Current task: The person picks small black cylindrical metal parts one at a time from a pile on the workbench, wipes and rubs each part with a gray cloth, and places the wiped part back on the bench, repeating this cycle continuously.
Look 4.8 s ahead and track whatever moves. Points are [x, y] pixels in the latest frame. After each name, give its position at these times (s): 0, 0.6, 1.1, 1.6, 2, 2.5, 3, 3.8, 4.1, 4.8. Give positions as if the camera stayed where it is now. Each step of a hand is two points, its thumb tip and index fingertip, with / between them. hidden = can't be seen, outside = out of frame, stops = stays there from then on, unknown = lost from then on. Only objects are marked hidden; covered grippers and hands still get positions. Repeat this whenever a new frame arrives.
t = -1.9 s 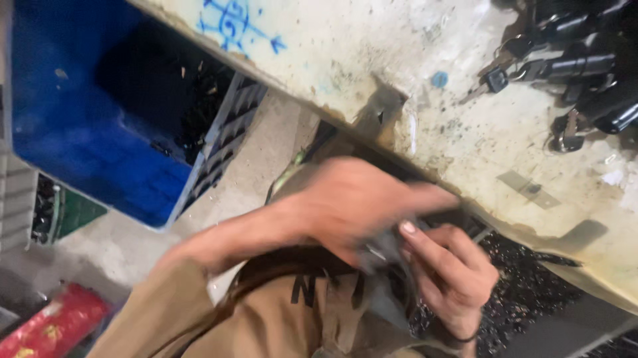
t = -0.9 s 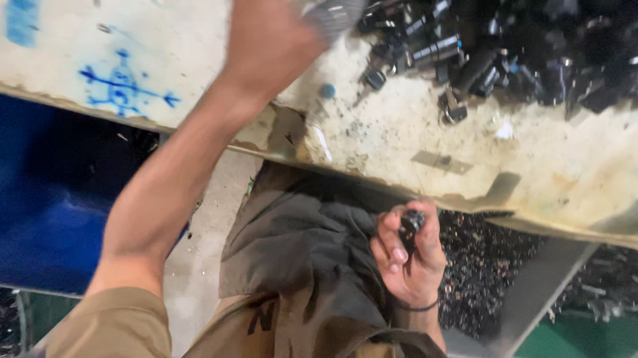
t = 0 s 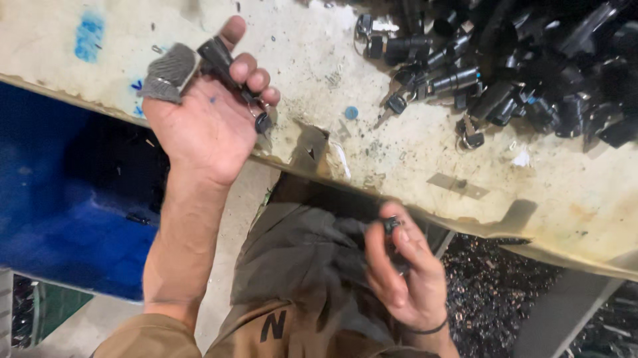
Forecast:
black lock cylinder with keys: [225, 68] [368, 238] hidden hidden hidden hidden hidden hidden hidden hidden
black lock cylinder with keys: hidden hidden hidden hidden hidden hidden hidden hidden [272, 172] [373, 214]
small round black switch cap: [392, 226] [433, 250] hidden hidden hidden hidden hidden hidden hidden hidden
small round black switch cap: hidden hidden hidden hidden hidden hidden hidden [530, 206] [453, 207] [432, 241]
left hand: [178, 62]/[232, 41] [388, 260]/[390, 222] [378, 296]/[415, 214] [123, 150]/[106, 145] [267, 200]/[263, 186] [287, 176]/[284, 167] [268, 157]/[264, 152] [204, 158]/[202, 156] [292, 170]/[291, 142] [393, 245]/[396, 212]
right hand: [408, 223]/[391, 200] [459, 257]/[446, 234] [384, 272]/[389, 255] [458, 262]/[454, 253] [528, 294]/[518, 289] [522, 312]/[518, 309] [522, 208]/[523, 200] [541, 222]/[558, 195] [475, 228]/[468, 192] [451, 267]/[480, 233]

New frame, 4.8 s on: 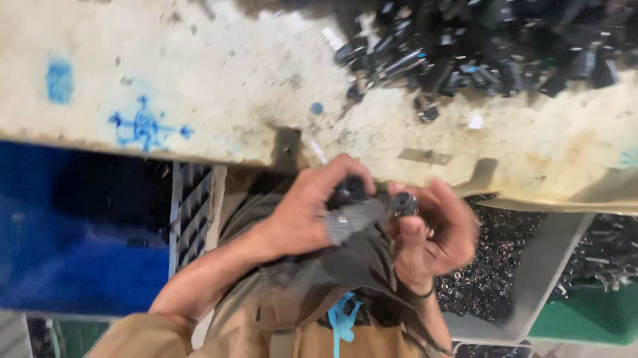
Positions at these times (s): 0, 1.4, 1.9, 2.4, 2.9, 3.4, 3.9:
small round black switch cap: hidden [385, 180] [406, 185] [362, 208] hidden hidden hidden
small round black switch cap: hidden hidden hidden hidden hidden [387, 192] [407, 208]
left hand: [371, 213]/[368, 184] [183, 78]/[158, 41] unknown
right hand: [422, 222]/[443, 189] [407, 183]/[382, 160] [424, 192]/[415, 177] [372, 211]/[388, 202] [340, 226]/[327, 210] [405, 182]/[378, 168] [435, 210]/[398, 200]

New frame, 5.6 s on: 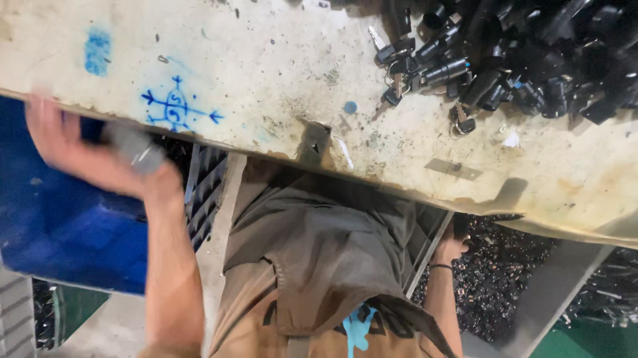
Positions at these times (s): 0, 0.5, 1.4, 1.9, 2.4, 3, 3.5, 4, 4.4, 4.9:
black lock cylinder with keys: hidden hidden hidden hidden hidden [350, 124] [376, 198] hidden hidden hidden
black lock cylinder with keys: hidden hidden hidden hidden hidden hidden [327, 49] [327, 49] [327, 49] [323, 97]
small round black switch cap: hidden hidden hidden [568, 280] [507, 244] [433, 232] [434, 227] hidden hidden hidden
right hand: [455, 200]/[478, 214] [479, 230]/[481, 225] [547, 255]/[541, 249] [576, 290]/[571, 283] [522, 253]/[514, 242] [456, 240]/[449, 226] [442, 242]/[466, 232] [372, 243]/[379, 229] [424, 205]/[414, 160] [429, 209]/[421, 187]

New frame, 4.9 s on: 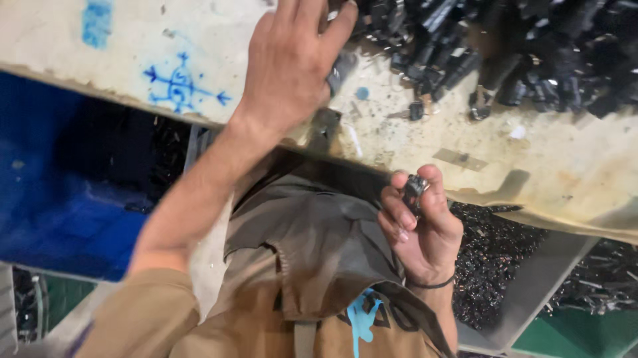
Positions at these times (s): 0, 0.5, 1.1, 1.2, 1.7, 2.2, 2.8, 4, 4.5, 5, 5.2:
black lock cylinder with keys: [341, 79] [337, 139] [393, 213] [389, 212] [295, 113] [246, 63] [379, 220] hidden hidden hidden hidden
small round black switch cap: [415, 187] [436, 201] [415, 219] [402, 209] [429, 168] [406, 182] [390, 216] hidden hidden hidden hidden
small round black switch cap: hidden hidden hidden hidden hidden hidden hidden [398, 178] [426, 195] [427, 199] [438, 213]
left hand: [331, 54]/[342, 7] [377, 174]/[359, 135] [413, 242]/[426, 171] [414, 238]/[425, 171] [291, 110]/[309, 86] [265, 72]/[275, 58] [395, 246]/[420, 164] [278, 94]/[248, 21] unknown
right hand: [437, 198]/[429, 176] [461, 209]/[456, 199] [416, 216]/[428, 214] [413, 212]/[426, 211] [449, 184]/[445, 152] [425, 195]/[423, 168] [387, 226]/[400, 212] [419, 186]/[406, 155] [450, 195]/[441, 193] [449, 200]/[441, 191] [457, 222]/[461, 212]

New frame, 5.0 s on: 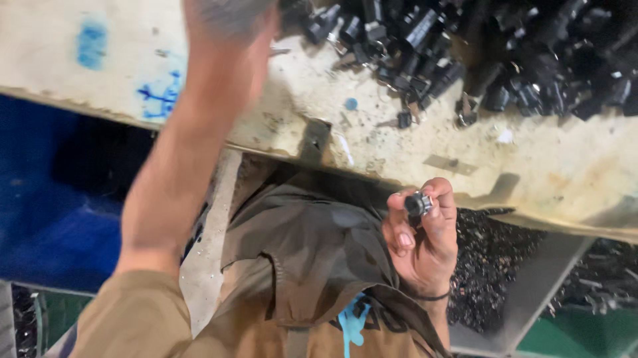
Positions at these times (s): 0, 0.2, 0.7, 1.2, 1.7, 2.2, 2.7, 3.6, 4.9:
black lock cylinder with keys: hidden [373, 187] [374, 226] [361, 212] hidden hidden hidden hidden hidden
black lock cylinder with keys: hidden hidden hidden hidden hidden [283, 7] [307, 78] [355, 220] hidden
small round black switch cap: [418, 205] [429, 219] hidden hidden hidden hidden hidden hidden hidden
small round black switch cap: hidden hidden hidden hidden hidden [394, 179] [430, 197] [370, 218] hidden
left hand: outside [374, 222]/[381, 186] [376, 252]/[408, 172] [356, 234]/[396, 153] [317, 257]/[374, 172] [170, 149]/[125, 128] unknown
right hand: [440, 206]/[432, 197] [447, 228]/[452, 217] [383, 229]/[391, 218] [370, 205]/[377, 202] [346, 245]/[333, 224] [410, 181]/[392, 152] [447, 208]/[433, 179] [373, 228]/[382, 215] [433, 222]/[432, 202]

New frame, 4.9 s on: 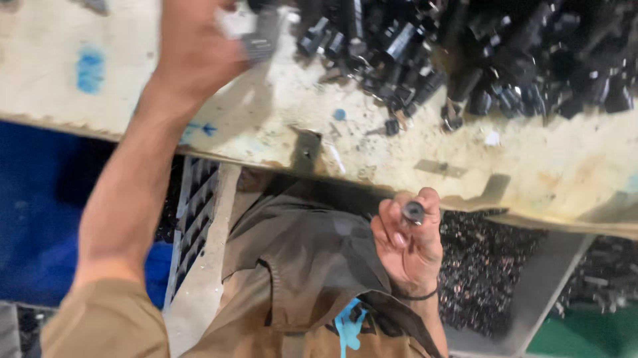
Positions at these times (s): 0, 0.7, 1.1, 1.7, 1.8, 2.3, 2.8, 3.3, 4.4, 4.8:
black lock cylinder with keys: hidden hidden hidden hidden hidden hidden [401, 49] [407, 114] [340, 235] [135, 179]
small round black switch cap: [414, 212] [374, 230] hidden hidden hidden hidden hidden hidden hidden hidden
right hand: [424, 225]/[422, 205] [374, 238]/[386, 226] [372, 243]/[379, 216] [532, 190]/[518, 165] [523, 183]/[512, 153] [448, 209]/[458, 201] [564, 274]/[563, 258] [508, 269]/[511, 249] [375, 244]/[376, 227] [432, 208]/[400, 202]

